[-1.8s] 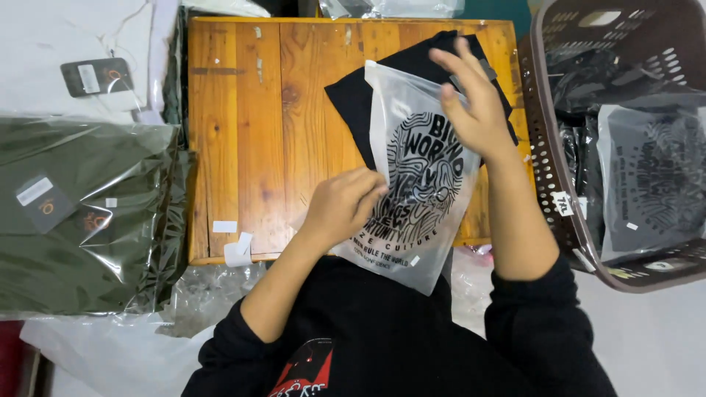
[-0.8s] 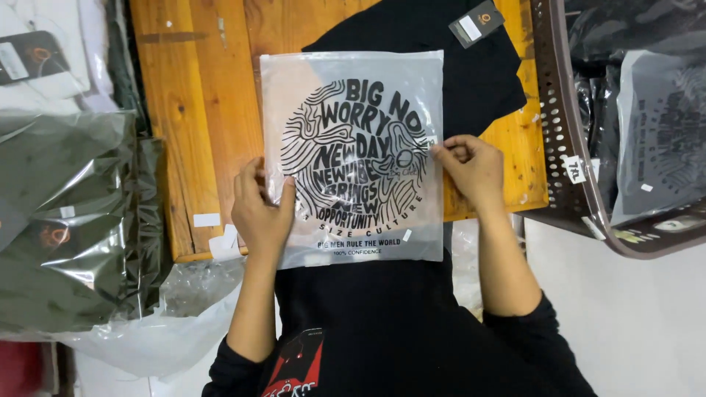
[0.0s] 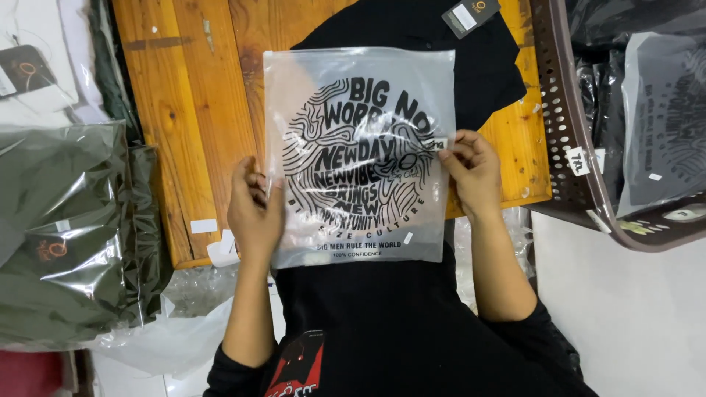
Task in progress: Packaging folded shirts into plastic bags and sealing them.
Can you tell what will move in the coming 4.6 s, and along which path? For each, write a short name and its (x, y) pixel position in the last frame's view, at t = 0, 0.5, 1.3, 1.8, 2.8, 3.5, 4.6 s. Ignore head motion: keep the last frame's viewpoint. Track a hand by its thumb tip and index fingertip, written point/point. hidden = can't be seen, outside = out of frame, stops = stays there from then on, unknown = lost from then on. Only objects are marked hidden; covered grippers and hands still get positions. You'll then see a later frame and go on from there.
frosted bag with black print: (359, 157) (366, 138) (360, 170) (344, 185) (275, 273) (228, 327) (248, 257)
left hand: (280, 182)/(248, 161) (252, 152)/(250, 146) (259, 180)/(248, 152) (249, 189)/(251, 176) (150, 315)/(143, 320) (154, 375)/outside (243, 273)/(242, 286)
right hand: (437, 150)/(445, 137) (483, 124)/(491, 115) (474, 143)/(462, 128) (422, 169)/(435, 121) (365, 256)/(360, 203) (267, 280)/(273, 282) (260, 309)/(250, 295)

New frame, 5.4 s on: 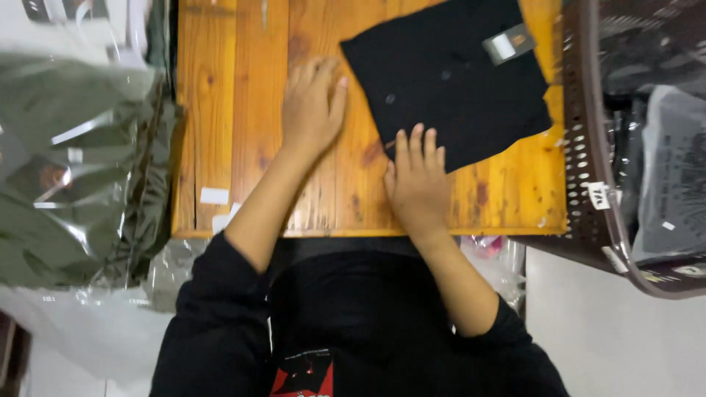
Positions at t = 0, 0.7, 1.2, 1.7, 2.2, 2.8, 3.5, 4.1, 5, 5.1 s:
folded black shirt: (447, 79) (403, 163) (400, 153) (401, 157) stops
left hand: (345, 83)/(337, 65) (340, 216)/(328, 216) (344, 75)/(330, 70) (331, 43)/(312, 69) (322, 50)/(319, 76) (380, 89)/(357, 44) (417, 52)/(409, 20) (415, 52)/(405, 17) stops
right hand: (392, 163)/(401, 132) (476, 221)/(468, 205) (479, 71)/(492, 67) (485, 72)/(493, 75) (491, 71)/(497, 74) (451, 85)/(465, 46) (432, 29)/(444, 12) outside outside outside

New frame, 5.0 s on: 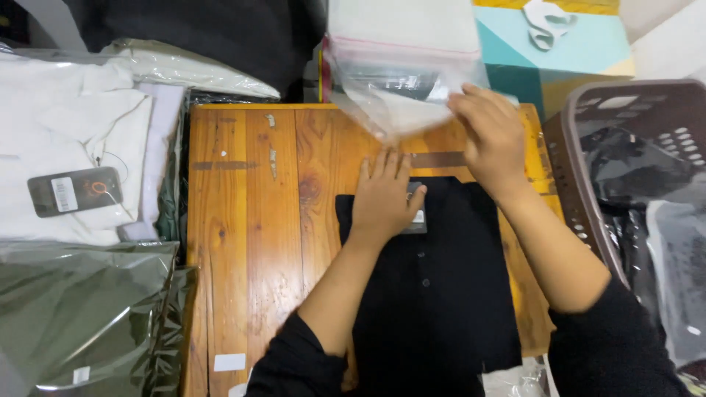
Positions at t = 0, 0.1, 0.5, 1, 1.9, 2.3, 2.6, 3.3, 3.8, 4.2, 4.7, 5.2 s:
clear plastic bag: (403, 101) (420, 132) (444, 231) (433, 233) (422, 243) (417, 232) (411, 235) (413, 227) (420, 235) (411, 231) (361, 199) (352, 222)
clear plastic bag: hidden hidden (489, 232) (480, 228) (481, 266) (479, 242) (456, 180) (489, 110) (586, 99) (595, 170) (594, 195) (594, 195)
left hand: (426, 189)/(410, 154) (427, 188)/(408, 152) (420, 235)/(420, 164) (387, 218)/(389, 193) (359, 190)/(343, 175) (362, 196)/(341, 178) (337, 185)/(330, 175) (341, 186)/(338, 180) (344, 187)/(341, 178) (350, 184)/(342, 178) (283, 181)/(258, 166) (431, 299)/(442, 244)
right hand: (458, 109)/(445, 103) (494, 150)/(482, 138) (427, 284)/(422, 272) (426, 212)/(436, 171) outside/(474, 311) (434, 273)/(450, 219) (465, 169)/(473, 142) (468, 88)/(486, 83) (634, 120)/(564, 84) (665, 225)/(689, 224) (478, 318)/(486, 299) (446, 302)/(449, 275)

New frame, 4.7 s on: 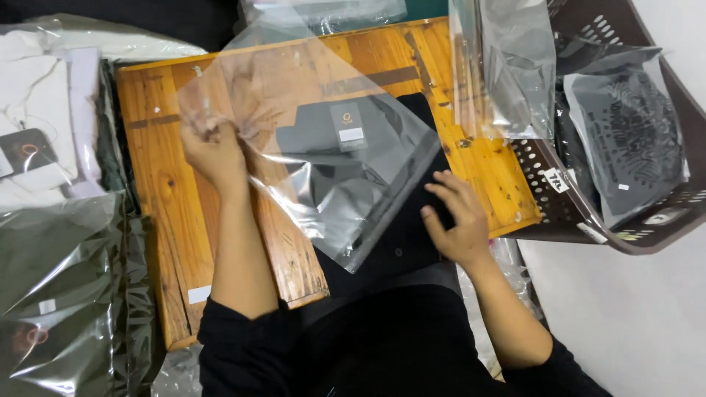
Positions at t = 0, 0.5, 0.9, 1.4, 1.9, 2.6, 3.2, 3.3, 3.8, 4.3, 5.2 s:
clear plastic bag: (309, 138) (289, 143) (292, 142) (292, 142) (321, 133) (226, 132) (246, 130) (240, 115) (240, 142) (262, 149) (239, 137)
left hand: (224, 127)/(194, 114) (381, 202)/(380, 149) (363, 176)/(374, 152) (366, 183)/(366, 146) (356, 155)/(348, 111) (231, 101)/(238, 84) (136, 131)/(192, 97) (131, 131)/(181, 103) (92, 142)/(160, 96) (105, 130)/(132, 125) (337, 155)/(335, 125)
right hand: (423, 207)/(426, 187) (393, 201)/(390, 174) (391, 204)/(381, 182) (398, 190)/(398, 162) (417, 71)/(423, 71) (155, 283)/(172, 291) (298, 195)/(285, 190) (315, 187)/(302, 177) (332, 181)/(337, 147) (339, 170)/(343, 141) (423, 147)/(443, 156)

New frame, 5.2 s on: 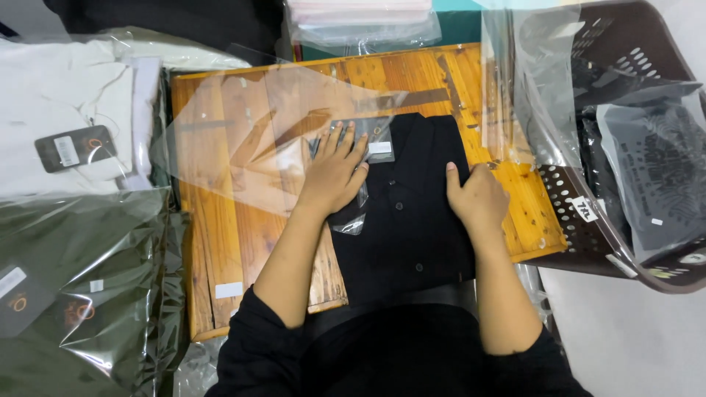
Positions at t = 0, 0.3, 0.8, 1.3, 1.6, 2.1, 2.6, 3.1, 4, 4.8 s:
folded black shirt: (399, 207) (397, 209) (456, 230) (432, 227) (429, 225) (429, 208) (429, 196) (428, 192) stops
clear plastic bag: (276, 143) (264, 140) (274, 139) (292, 133) (289, 133) (286, 137) (287, 133) (290, 138) (293, 135) (295, 135)
left hand: (366, 167)/(366, 138) (351, 155)/(358, 126) (355, 161)/(361, 138) (366, 171)/(374, 143) (375, 186)/(372, 140) (375, 203)/(371, 139) (368, 204)/(372, 139) (367, 189)/(370, 135) (350, 214)/(335, 181) (328, 213)/(318, 218)
right hand: (450, 165)/(469, 175) (443, 165)/(464, 170) (487, 206)/(494, 186) (410, 166)/(405, 146) (410, 157)/(412, 147) (414, 132)/(418, 130) (420, 119)/(423, 118) (388, 200)/(395, 169) (370, 225)/(363, 214) (372, 223)/(358, 210)

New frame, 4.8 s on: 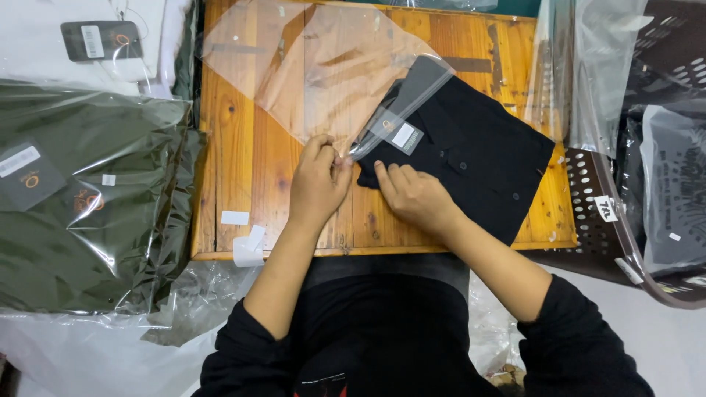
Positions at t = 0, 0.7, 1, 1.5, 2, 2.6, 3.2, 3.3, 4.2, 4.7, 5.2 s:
folded black shirt: (456, 158) (449, 154) (449, 152) (443, 148) (437, 145) (439, 146) (438, 144) (438, 146) (435, 154) (421, 170) (395, 190)
clear plastic bag: (329, 75) (324, 73) (325, 73) (322, 72) (319, 71) (320, 72) (326, 73) (328, 76) (333, 76) (361, 71) (393, 73)
left hand: (348, 162)/(336, 166) (344, 167)/(336, 167) (343, 164)/(334, 167) (339, 162)/(335, 165) (334, 159)/(332, 163) (342, 156)/(333, 148) (345, 158)/(346, 146) (345, 161)/(345, 152) (351, 170)/(352, 163) (326, 158)/(334, 139) (311, 133)/(308, 138)
right hand: (390, 182)/(379, 166) (363, 198)/(369, 153) (386, 173)/(371, 157) (370, 156)/(365, 137) (357, 167)/(346, 149) (362, 175)/(348, 151) (353, 185)/(349, 152) (363, 181)/(358, 158) (469, 120)/(491, 103) (457, 159)/(484, 142) (492, 161)/(493, 161)

